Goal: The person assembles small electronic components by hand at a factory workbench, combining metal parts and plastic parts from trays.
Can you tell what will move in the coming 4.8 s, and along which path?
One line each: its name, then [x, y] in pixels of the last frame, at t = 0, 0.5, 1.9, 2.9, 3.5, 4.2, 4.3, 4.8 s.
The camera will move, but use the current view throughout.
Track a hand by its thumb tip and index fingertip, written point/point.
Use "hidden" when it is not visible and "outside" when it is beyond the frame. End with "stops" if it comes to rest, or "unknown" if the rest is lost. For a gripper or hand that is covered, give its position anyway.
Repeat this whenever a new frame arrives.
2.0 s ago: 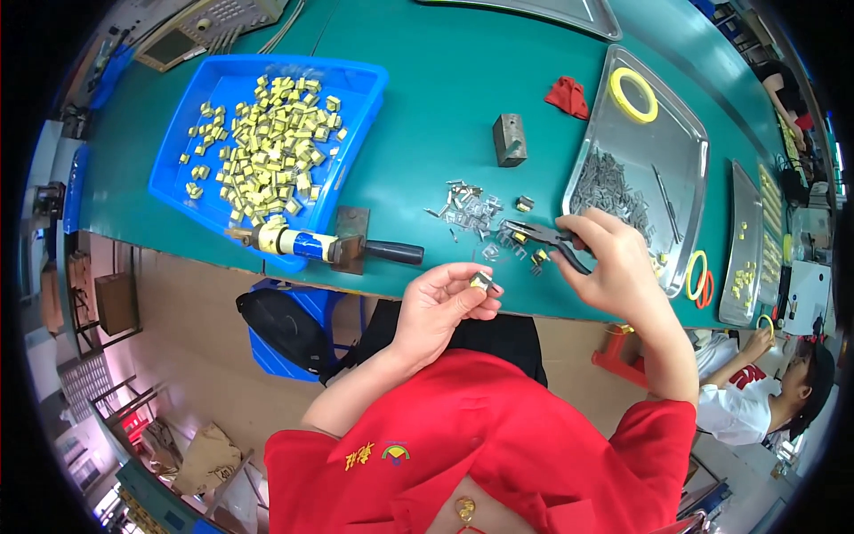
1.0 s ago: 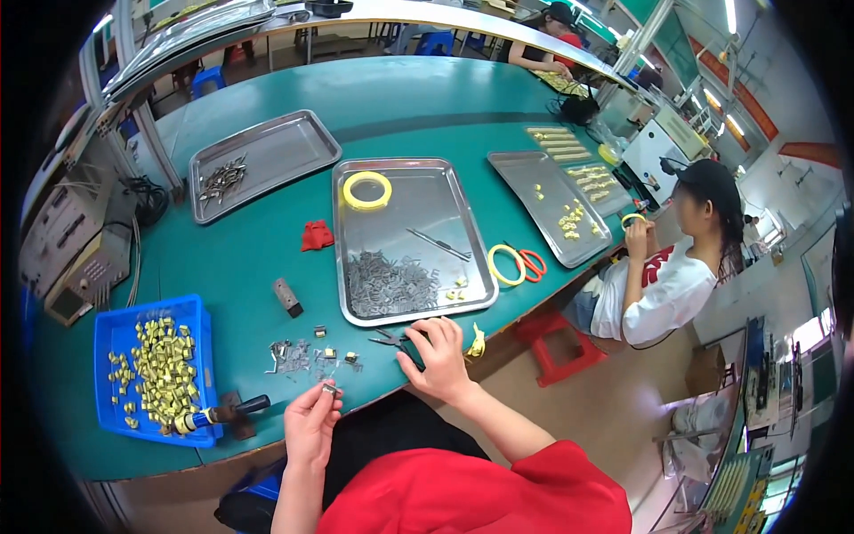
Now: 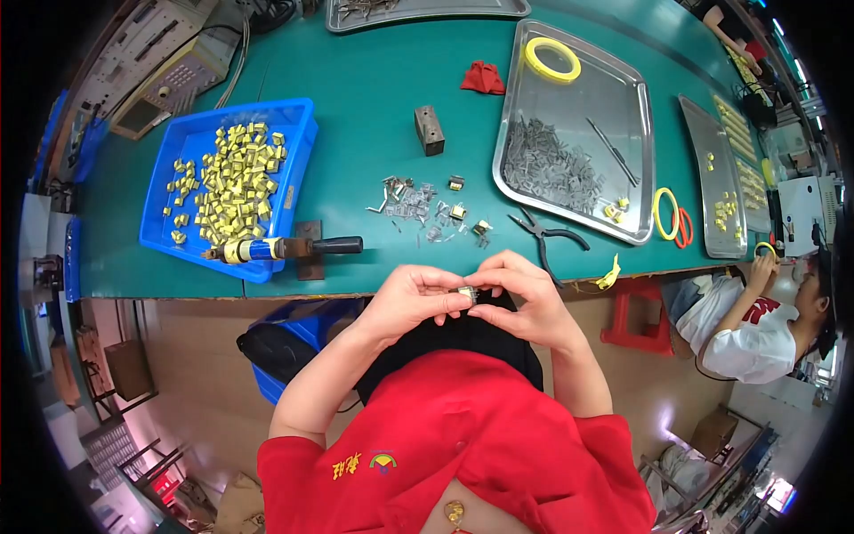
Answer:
small yellow transformer bobbin: [467, 294] [444, 288] [468, 271] stops
E-shaped metal lamination: hidden hidden [435, 241] hidden hidden hidden hidden [451, 270]
left hand: [463, 299]/[472, 290] [440, 291]/[446, 287] [425, 252]/[426, 240] [452, 280]/[458, 260] [451, 282]/[456, 259] [453, 280]/[457, 259] [453, 281]/[456, 260] [437, 279]/[444, 259]
right hand: [473, 314]/[466, 280] [455, 305]/[450, 283] [472, 282]/[476, 263] stops

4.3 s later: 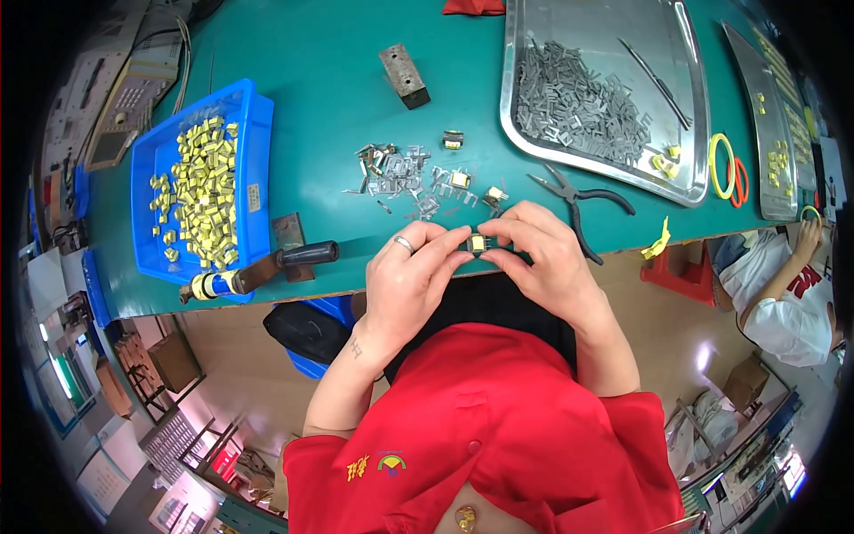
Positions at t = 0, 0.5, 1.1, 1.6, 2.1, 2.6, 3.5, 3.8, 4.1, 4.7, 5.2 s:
E-shaped metal lamination: hidden hidden hidden hidden hidden hidden hidden [492, 238] [508, 241] [484, 283] [488, 297]
left hand: [463, 256]/[464, 232] [445, 255]/[449, 232] [434, 246]/[427, 236] [411, 228]/[413, 208] [432, 240]/[435, 219] [468, 255]/[464, 230] [470, 252]/[466, 233] [475, 252]/[468, 234] [473, 253]/[466, 233] [475, 285]/[473, 285] [484, 305]/[483, 302]
right hand: [491, 253]/[486, 229] [490, 252]/[486, 230] [491, 254]/[488, 225] [495, 251]/[489, 224] [491, 253]/[486, 225] [493, 251]/[489, 228] [500, 248]/[490, 227] [505, 247]/[497, 227] [517, 254]/[512, 229] [494, 296]/[489, 275] [496, 309]/[500, 294]

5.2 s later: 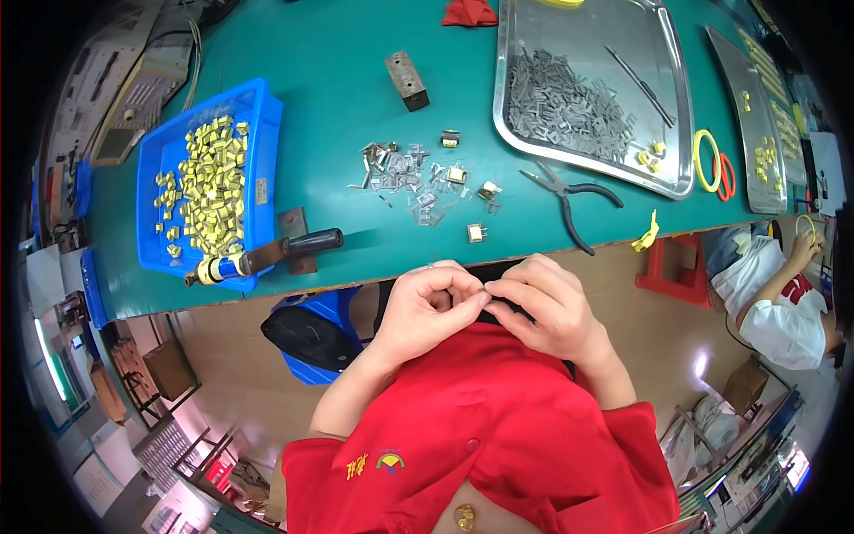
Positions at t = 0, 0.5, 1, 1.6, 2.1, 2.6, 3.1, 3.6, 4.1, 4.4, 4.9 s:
E-shaped metal lamination: [484, 290] [489, 236] [489, 238] hidden hidden hidden hidden hidden hidden hidden hidden
E-shaped metal lamination: hidden hidden hidden hidden hidden hidden hidden [606, 135] [503, 239] [495, 236] hidden
left hand: [481, 299]/[480, 296] [469, 252]/[468, 207] [470, 254]/[471, 204] [475, 252]/[474, 200] [465, 251]/[462, 217] [468, 250]/[464, 217] [473, 252]/[465, 217] [463, 258]/[455, 218] [473, 249]/[486, 203] [478, 249]/[485, 199] [480, 252]/[484, 198]
right hand: [492, 301]/[497, 284] [499, 248]/[499, 224] [500, 246]/[497, 225] [518, 243]/[509, 207] [615, 141]/[617, 132] [599, 155]/[599, 140] [601, 158]/[604, 145] [605, 139]/[600, 130] [508, 233]/[504, 224] [499, 231]/[494, 219] [505, 243]/[496, 223]

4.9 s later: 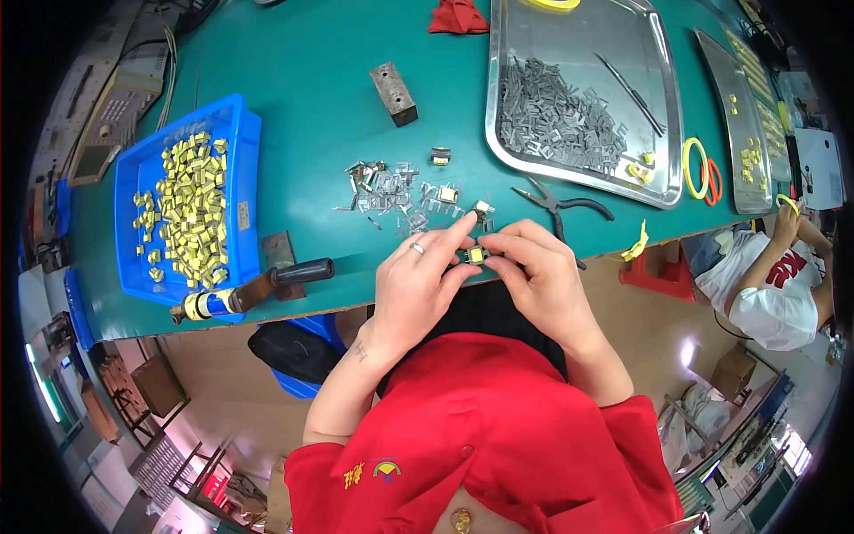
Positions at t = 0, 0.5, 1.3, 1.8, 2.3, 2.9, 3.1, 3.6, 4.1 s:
E-shaped metal lamination: hidden hidden hidden hidden [595, 142] [499, 241] [483, 249] [483, 257] hidden
right hand: [495, 259]/[486, 239] [508, 235]/[509, 217] [562, 171]/[562, 159] [584, 145]/[593, 136] [595, 140]/[597, 127] [507, 239]/[499, 224] [493, 245]/[485, 232] [494, 260]/[485, 243] [494, 257]/[483, 241]

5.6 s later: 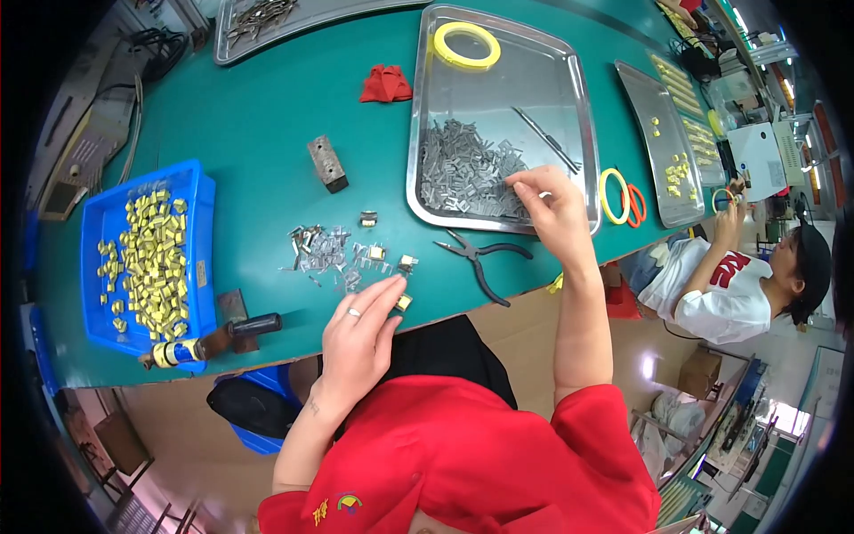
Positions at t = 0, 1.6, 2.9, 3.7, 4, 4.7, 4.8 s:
right hand: [519, 185]/[513, 178] [430, 301]/[420, 286] [436, 303]/[425, 288] [470, 277]/[467, 259] [523, 207]/[525, 194] [523, 194]/[522, 179] [525, 197]/[524, 176]

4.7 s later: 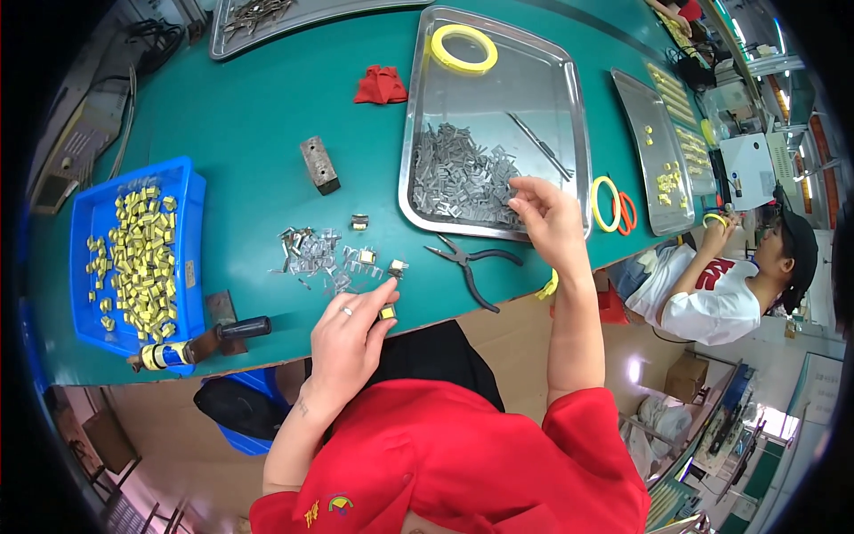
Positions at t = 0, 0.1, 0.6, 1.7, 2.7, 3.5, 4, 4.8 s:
E-shaped metal lamination: hidden hidden hidden [445, 289] [405, 305] hidden hidden hidden
left hand: [390, 324]/[392, 281] [391, 323]/[392, 280] [394, 320]/[392, 278] [429, 300]/[429, 292] [392, 325]/[379, 278] [400, 327]/[387, 281] [387, 319]/[381, 290] [391, 317]/[388, 278]
right hand: [512, 201]/[511, 185] [514, 204]/[513, 183] [509, 199]/[510, 182] [448, 299]/[449, 270] [418, 308]/[405, 292] [431, 309]/[416, 277] [506, 203]/[509, 192] [441, 285]/[434, 263]

